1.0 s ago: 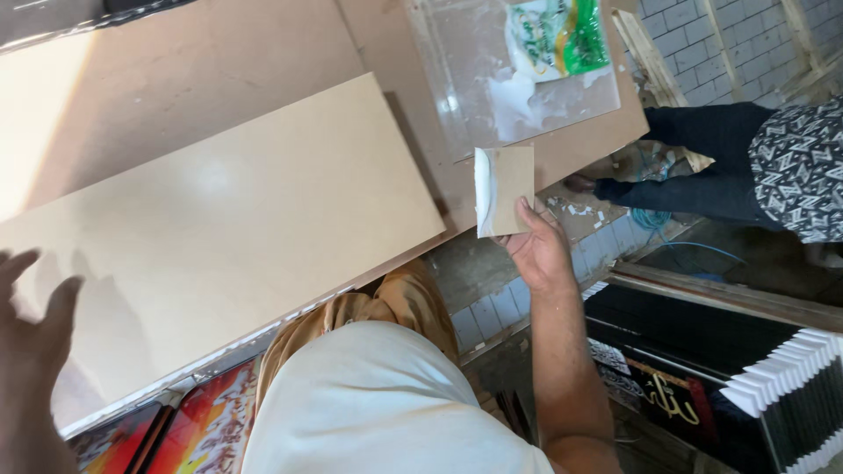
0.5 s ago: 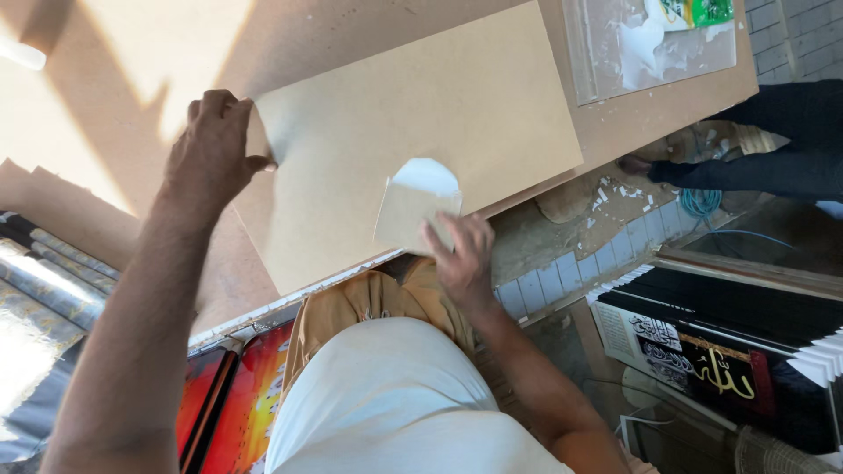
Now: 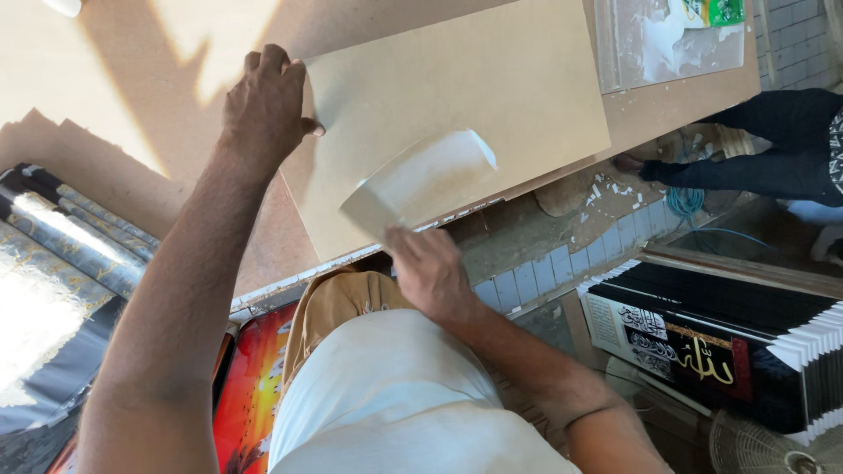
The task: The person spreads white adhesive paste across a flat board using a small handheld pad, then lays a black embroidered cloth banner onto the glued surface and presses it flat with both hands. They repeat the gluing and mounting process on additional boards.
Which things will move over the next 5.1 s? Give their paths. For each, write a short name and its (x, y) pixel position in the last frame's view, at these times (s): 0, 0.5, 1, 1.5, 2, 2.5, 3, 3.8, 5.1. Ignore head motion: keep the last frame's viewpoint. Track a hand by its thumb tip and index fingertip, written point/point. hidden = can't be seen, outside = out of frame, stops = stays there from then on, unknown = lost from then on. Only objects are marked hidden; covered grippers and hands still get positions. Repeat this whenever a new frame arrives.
small tan spreader pad: (374, 212) (356, 250) (498, 218) (506, 203) (505, 198) (398, 229) (599, 263) (603, 112) (410, 227)
rectangular tan fiberboard: (441, 121) (442, 122) (438, 92) (440, 91) (439, 103) (434, 110) (471, 153) (431, 115) (432, 118)
left hand: (321, 135)/(297, 68) (324, 132)/(293, 70) (355, 188)/(327, 162) (418, 205)/(391, 129) (389, 166)/(400, 128) (389, 165)/(384, 113) (449, 263)/(445, 196) (360, 252)/(321, 211) (344, 241)/(297, 208)
right hand: (408, 237)/(399, 216) (384, 273)/(376, 259) (508, 240)/(501, 226) (514, 240)/(516, 220) (501, 240)/(505, 222) (438, 255)/(432, 238) (605, 282)/(601, 268) (624, 127)/(609, 120) (456, 242)/(450, 227)

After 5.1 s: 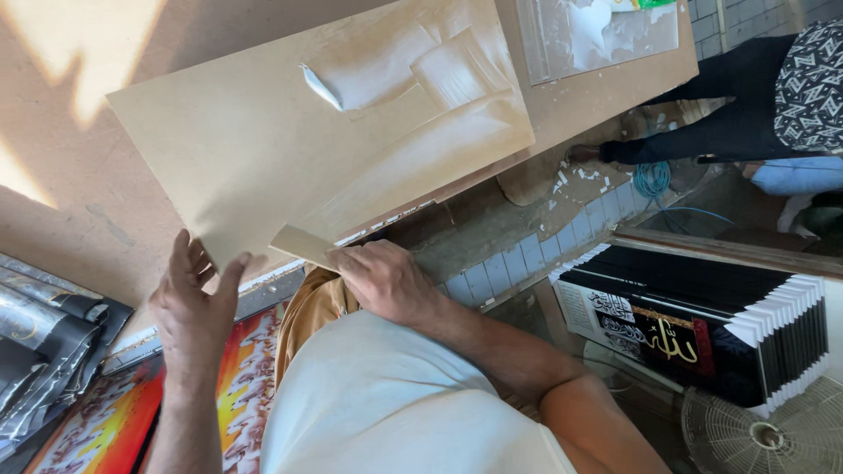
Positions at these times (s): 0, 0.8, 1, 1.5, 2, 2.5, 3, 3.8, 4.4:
small tan spreader pad: (307, 246) (303, 147) (200, 274) (260, 209) (211, 276) (228, 259) (448, 56) (445, 133) (564, 80)
rectangular tan fiberboard: (336, 125) (346, 128) (346, 128) (346, 128) (346, 128) (346, 128) (346, 128) (342, 123) (310, 73)
left hand: (243, 263)/(184, 233) (173, 199)/(169, 198) (173, 198)/(169, 198) (170, 198)/(169, 199) (174, 197)/(170, 198) (172, 196)/(171, 198) (174, 190)/(166, 191) (164, 168)/(155, 178) (284, 234)/(270, 227)
right hand: (361, 257)/(351, 243) (305, 195)/(296, 182) (262, 276)/(239, 264) (292, 242)/(288, 232) (260, 278)/(249, 268) (268, 274)/(262, 265) (452, 93)/(452, 87) (481, 140)/(464, 130) (586, 99)/(572, 71)

